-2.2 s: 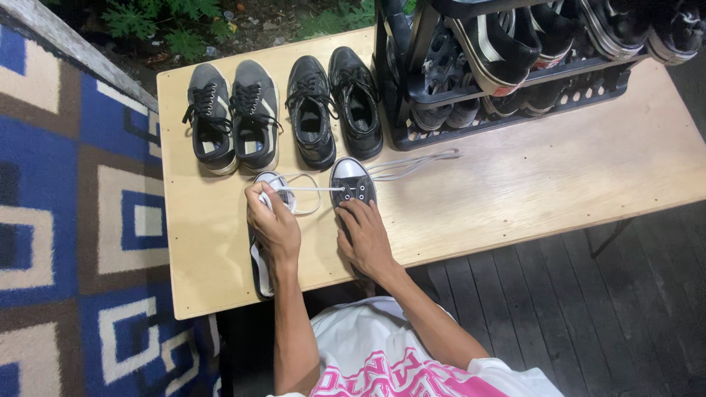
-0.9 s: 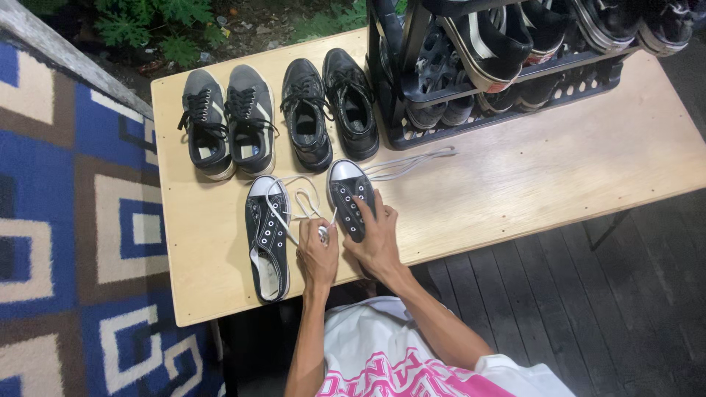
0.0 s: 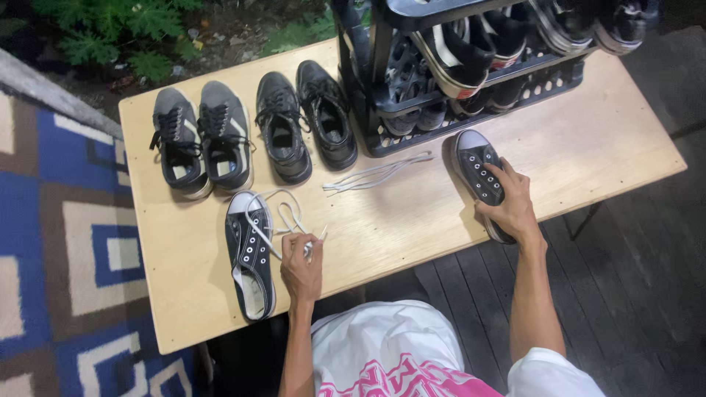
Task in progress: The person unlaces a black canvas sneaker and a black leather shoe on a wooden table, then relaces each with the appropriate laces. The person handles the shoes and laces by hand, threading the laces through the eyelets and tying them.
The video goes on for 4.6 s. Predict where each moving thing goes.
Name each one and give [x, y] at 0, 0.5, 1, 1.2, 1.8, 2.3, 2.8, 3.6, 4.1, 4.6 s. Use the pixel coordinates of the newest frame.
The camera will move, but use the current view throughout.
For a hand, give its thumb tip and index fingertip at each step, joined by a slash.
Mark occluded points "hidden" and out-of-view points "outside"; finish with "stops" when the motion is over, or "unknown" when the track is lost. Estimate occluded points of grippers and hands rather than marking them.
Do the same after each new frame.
white shoelace: [286, 221] [293, 225] [324, 244] [325, 251] [327, 246] [327, 252] [313, 255] [306, 236] [377, 265] [362, 269]
left hand: [320, 242]/[316, 241] [336, 247]/[330, 245] [295, 247]/[292, 235] [275, 235]/[272, 221] [323, 249]/[312, 240] [325, 263]/[320, 248] [255, 251]/[257, 248] [108, 299]/[111, 297] [326, 277]/[326, 267] [355, 275]/[353, 267]
right hand: [478, 209]/[487, 166] [391, 236]/[381, 233] [424, 207]/[413, 208] [410, 217]/[404, 205] [336, 244]/[335, 239] [334, 259]/[335, 258] [345, 258]/[341, 255] [468, 188]/[465, 185] [431, 242]/[431, 233] [378, 282]/[358, 239]

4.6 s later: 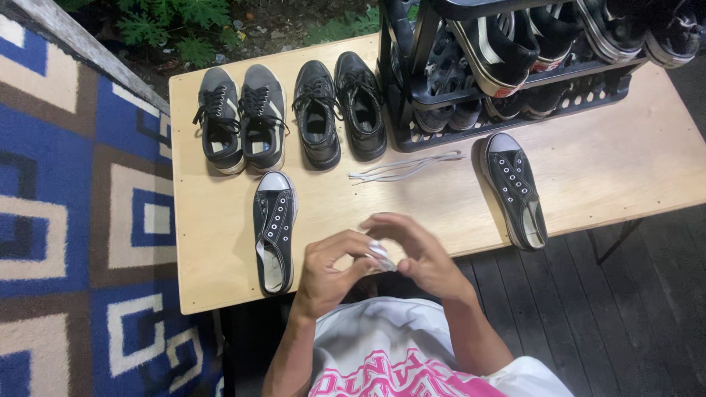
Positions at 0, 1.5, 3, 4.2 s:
black canvas sneaker with white toe cap: [514, 191] [514, 191] [502, 188] [280, 218]
black canvas sneaker with white toe cap: [275, 232] [275, 232] [264, 222] [234, 231]
white shoelace: [381, 257] [392, 210] [399, 182] [399, 182]
left hand: [375, 259]/[374, 251] [345, 215]/[348, 206] [297, 245]/[254, 217] [261, 247]/[222, 227]
right hand: [398, 266]/[382, 224] [439, 211]/[437, 204] [497, 207]/[527, 168] [273, 242]/[289, 202]

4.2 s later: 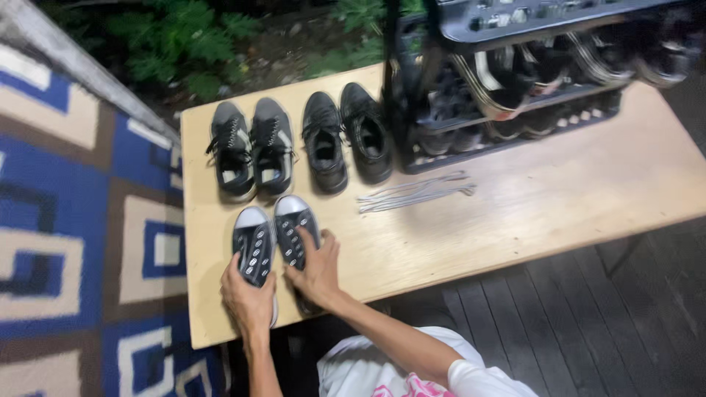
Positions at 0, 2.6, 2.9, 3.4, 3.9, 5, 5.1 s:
black canvas sneaker with white toe cap: [298, 245] [284, 249] stops
black canvas sneaker with white toe cap: [254, 260] [240, 260] stops
shiny black leather shoe: hidden [578, 215] [374, 262] [347, 242] stops
shiny black leather shoe: hidden [640, 205] [425, 247] [393, 228] [391, 229] [385, 228] [385, 228]
black shoelace: hidden hidden [383, 257] [346, 235] [345, 237] [334, 239] [340, 243]
left hand: [274, 273]/[236, 254] [413, 292]/[415, 268] [369, 291]/[354, 254] [334, 261]/[320, 240] [324, 260]/[318, 243] [309, 240]/[302, 237] [339, 250]/[328, 248]
right hand: [287, 267]/[302, 227] [660, 289]/[661, 258] [442, 288]/[446, 285] [379, 261]/[384, 255] [370, 265]/[382, 256] [351, 287]/[344, 272] [362, 266]/[358, 254]

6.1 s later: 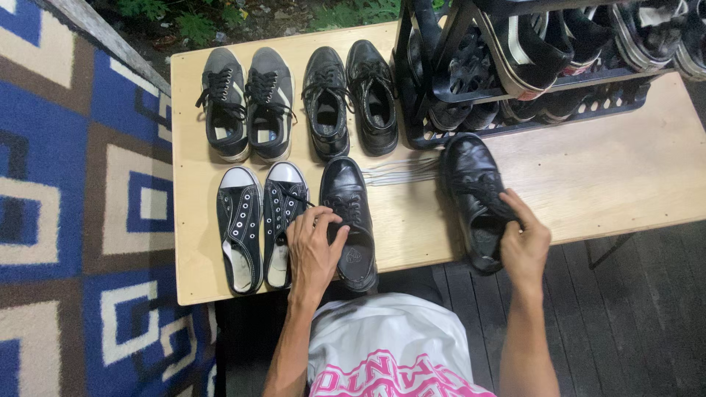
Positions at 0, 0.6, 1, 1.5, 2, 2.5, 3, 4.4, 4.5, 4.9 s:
shiny black leather shoe: [479, 202] [491, 208] stops
black shoelace: [344, 212] [350, 225] [346, 219] [347, 213] [348, 218] [348, 220] [347, 221] [344, 213] stops
left hand: [346, 228]/[336, 218] [356, 305]/[376, 294] [341, 227]/[335, 218] [341, 220]/[336, 220] [338, 220]/[339, 217] [252, 219]/[262, 216] [292, 229]/[288, 211] [325, 213]/[322, 208] [322, 215]/[316, 205] [310, 211]/[307, 209]
right hand: [514, 225]/[502, 193] [526, 226]/[514, 199] [460, 217]/[458, 204] [357, 220]/[358, 215] [364, 222]/[364, 224] [420, 186]/[413, 194] [390, 224]/[386, 217] [364, 209]/[360, 209] [364, 211]/[361, 204] [374, 196]/[371, 199]

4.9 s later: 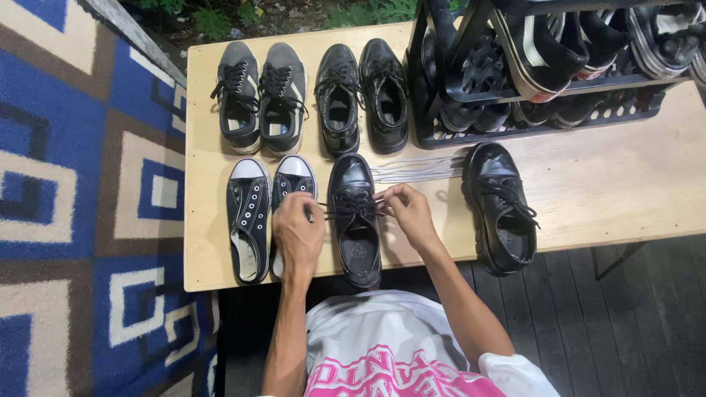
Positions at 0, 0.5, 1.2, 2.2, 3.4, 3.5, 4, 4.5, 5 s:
left hand: [318, 205]/[315, 203] [322, 202]/[320, 204] [350, 220]/[338, 215] [354, 219]/[350, 210] [351, 207]/[346, 205] [341, 198]/[336, 199] [362, 207]/[355, 201] [327, 196]/[326, 202] [354, 215]/[352, 205]
right hand: [381, 192]/[378, 195] [387, 191]/[386, 193] [381, 193]/[379, 187] [371, 229]/[381, 214] [376, 219]/[375, 203] [377, 219]/[376, 205] [381, 216]/[383, 213] stops

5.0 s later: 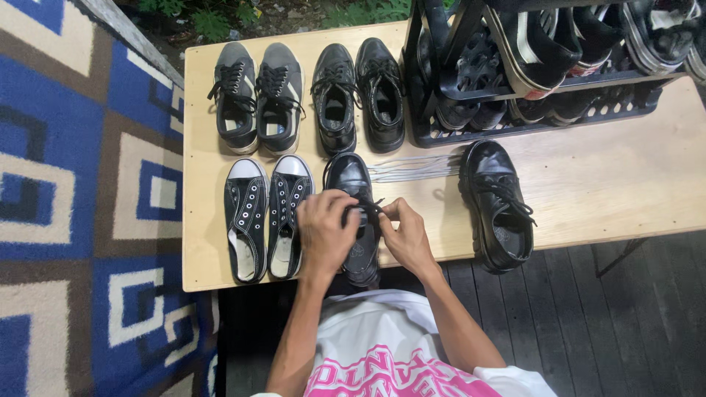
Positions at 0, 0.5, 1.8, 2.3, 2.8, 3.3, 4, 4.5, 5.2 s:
black shoelace: [360, 205] [330, 200] [351, 197] [360, 202] [365, 199] [353, 199] [326, 198] [337, 200] [350, 195]
left hand: [353, 213]/[351, 203] [284, 201]/[265, 187] [332, 216]/[327, 220] [352, 216]/[350, 205] [367, 204]/[361, 195] [325, 206]/[338, 197] [270, 188]/[268, 195] [348, 226]/[339, 212] [325, 219]/[323, 216]
right hand: [380, 214]/[385, 214] [377, 219]/[377, 205] [406, 173]/[401, 175] [371, 220]/[390, 197] [379, 208]/[380, 201] [369, 213]/[372, 208] [383, 206]/[381, 206] [364, 213]/[357, 196] [372, 181]/[371, 175]

